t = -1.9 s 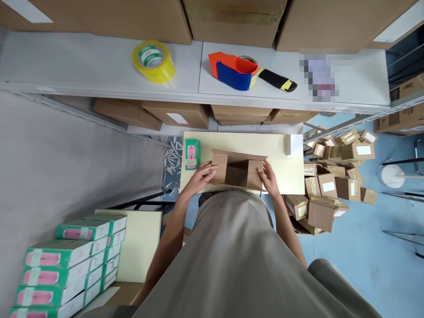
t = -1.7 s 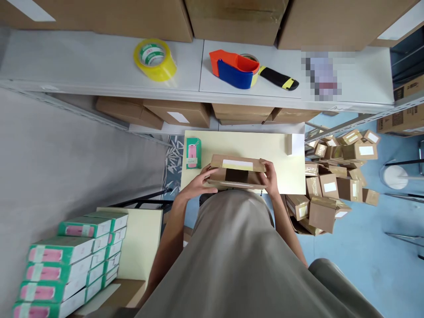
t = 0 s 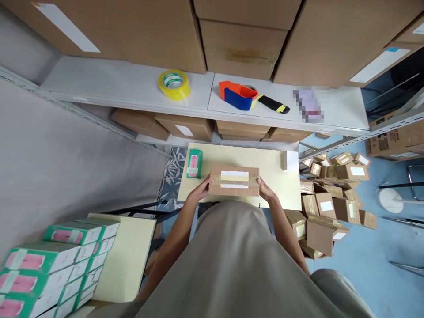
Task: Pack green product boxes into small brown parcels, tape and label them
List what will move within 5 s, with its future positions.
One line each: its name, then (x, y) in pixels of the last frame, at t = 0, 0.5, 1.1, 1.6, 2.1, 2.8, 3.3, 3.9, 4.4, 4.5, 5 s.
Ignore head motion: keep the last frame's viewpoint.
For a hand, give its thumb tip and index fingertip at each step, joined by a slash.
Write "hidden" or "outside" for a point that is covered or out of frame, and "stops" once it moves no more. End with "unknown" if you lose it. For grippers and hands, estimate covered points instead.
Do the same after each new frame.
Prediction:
orange and blue tape dispenser: (238, 95) (238, 95) (238, 95) (230, 108) (237, 168) (232, 184) (242, 181) (242, 164) (239, 167) stops
left hand: (214, 175)/(220, 176) (217, 168)/(213, 166) (223, 128)/(222, 118) (224, 140)/(224, 135) (229, 183)/(228, 182) (222, 173)/(219, 174) (194, 167)/(193, 173) (201, 163)/(200, 169) (207, 167)/(206, 172) (210, 167)/(210, 172) (224, 160)/(226, 158)
right hand: (258, 178)/(247, 173) (252, 168)/(249, 168) (238, 121)/(242, 104) (232, 121)/(237, 115) (229, 178)/(229, 173) (230, 194)/(232, 185) (241, 186)/(254, 186) (239, 165)/(253, 164) (235, 170)/(250, 170) (234, 171)/(250, 171) (234, 176)/(249, 174)

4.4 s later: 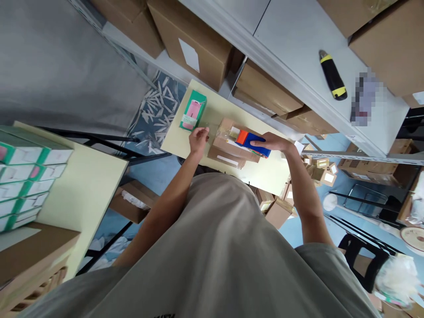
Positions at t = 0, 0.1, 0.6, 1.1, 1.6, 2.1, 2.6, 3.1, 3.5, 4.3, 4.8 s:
small brown cardboard box: (232, 145) (232, 145) (237, 149) (239, 145) (241, 146) (240, 146) (239, 148) (238, 146) (237, 145) (232, 147) (235, 145)
orange and blue tape dispenser: (253, 142) (253, 143) (253, 146) (287, 160) (280, 161) (270, 158) (269, 163) (270, 169) stops
left hand: (211, 125)/(206, 130) (214, 126)/(210, 131) (237, 126)/(237, 124) (233, 126)/(234, 124) (234, 127)/(234, 124) (233, 128)/(233, 124) (232, 128)/(233, 124) (227, 135)/(220, 126) (225, 132)/(221, 138) (204, 153)/(209, 144) (199, 130)/(205, 130)
right hand: (248, 144)/(260, 149) (248, 145)/(260, 150) (246, 150)/(258, 153) (281, 161)/(289, 168) (268, 161)/(278, 166) (267, 159)/(274, 157) (266, 166)/(268, 165) (263, 153)/(264, 152) (259, 148)/(257, 146) (250, 163)/(246, 163) (268, 162)/(254, 157)

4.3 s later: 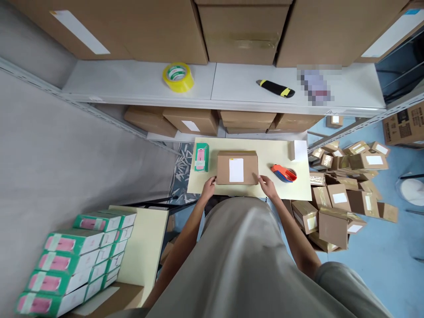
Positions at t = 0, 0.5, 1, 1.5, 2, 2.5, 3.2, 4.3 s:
small brown cardboard box: (237, 168) (236, 164) (233, 178) (235, 171) (224, 176) (132, 246) (128, 265) outside
left hand: (217, 182)/(219, 173) (204, 164)/(211, 164) (223, 188)/(222, 172) (220, 184)/(213, 172) (205, 189)/(198, 179) (123, 281)/(113, 279) outside outside
right hand: (256, 174)/(255, 176) (265, 165)/(257, 168) (248, 173)/(257, 171) (255, 171)/(255, 168) (246, 173)/(248, 179) (139, 225)/(158, 216) (117, 252)/(140, 240) outside

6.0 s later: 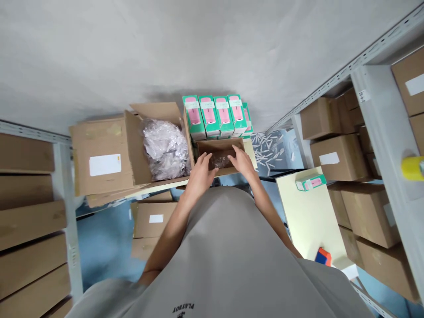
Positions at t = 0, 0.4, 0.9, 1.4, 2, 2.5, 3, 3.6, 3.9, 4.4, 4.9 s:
small brown cardboard box: (221, 156) (221, 157) (275, 183) (334, 228) (348, 230) (368, 241) (368, 241) (368, 241) (361, 236) (341, 216) (258, 169)
green and pink product box: (311, 183) (311, 183) (311, 183) (311, 183) (315, 182) (316, 180) (338, 222) (325, 219) (331, 219) (319, 204) (252, 165)
clear plastic cushioning piece: (221, 161) (225, 159) (275, 182) (322, 225) (332, 223) (332, 223) hidden hidden hidden hidden hidden
left hand: (215, 168)/(212, 153) (216, 171)/(211, 157) (250, 178)/(253, 170) (305, 206)/(307, 201) (324, 190)/(323, 184) (320, 194)/(314, 188) (336, 223)/(341, 214) (319, 207)/(330, 209) (322, 203)/(329, 196) (300, 191)/(299, 190) (228, 168)/(227, 167)
right hand: (229, 155)/(231, 145) (243, 158)/(243, 159) (290, 201)/(282, 205) (338, 252)/(324, 255) (345, 244)/(331, 245) (369, 261)/(351, 249) (343, 239)/(345, 234) (324, 234)/(334, 227) (336, 243)/(342, 247) (339, 227)/(324, 230) (278, 175)/(271, 178)

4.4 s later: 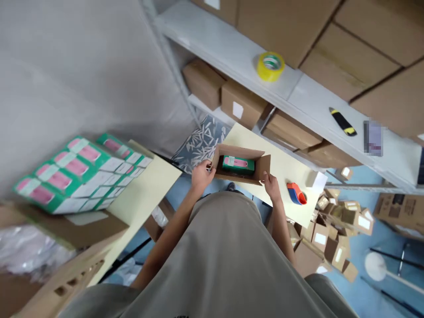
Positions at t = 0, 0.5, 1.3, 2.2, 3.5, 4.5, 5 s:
small brown cardboard box: (240, 165) (128, 197) (102, 211) (78, 216) (186, 191) (265, 171) (264, 170)
green and pink product box: (238, 163) (147, 187) (120, 203) (120, 203) (178, 186) (263, 169) hidden
clear plastic cushioning piece: hidden hidden outside outside (168, 191) (280, 167) (280, 167)
left hand: (212, 167)/(213, 166) (116, 215)/(117, 213) (9, 256)/outside (56, 223)/(60, 211) (162, 201)/(165, 191) (251, 182)/(254, 164) (251, 169)/(254, 145)
right hand: (262, 169)/(261, 179) (170, 177)/(181, 180) (122, 189)/(142, 188) (73, 203)/(78, 200) (210, 191)/(213, 199) (267, 185)/(275, 177) (276, 182)/(285, 170)

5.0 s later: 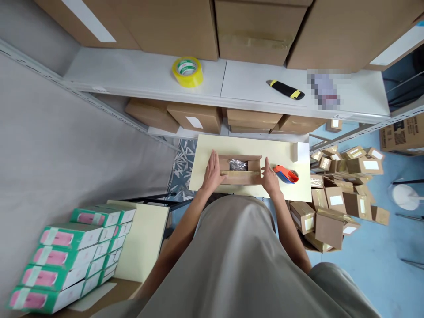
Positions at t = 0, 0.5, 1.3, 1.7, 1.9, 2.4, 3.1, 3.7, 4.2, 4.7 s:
orange and blue tape dispenser: (286, 174) (286, 174) (272, 158) (237, 167) (235, 170) (236, 169) (235, 171) (240, 176) (254, 186) (255, 202)
left hand: (227, 174)/(217, 151) (223, 175)/(226, 168) (223, 175)/(231, 170) (224, 167)/(227, 172) (218, 162)/(224, 169) (223, 165)/(222, 169) (220, 169)/(221, 168) (218, 173)/(218, 173) (219, 198)/(228, 189) (228, 239)/(235, 234)
right hand: (258, 175)/(262, 158) (257, 174)/(253, 167) (271, 161)/(273, 164) (237, 173)/(245, 171) (237, 175)/(245, 173) (237, 174)/(245, 173) (235, 176)/(242, 174) (237, 184)/(243, 177) (254, 187)/(253, 188) (254, 203)/(255, 201)

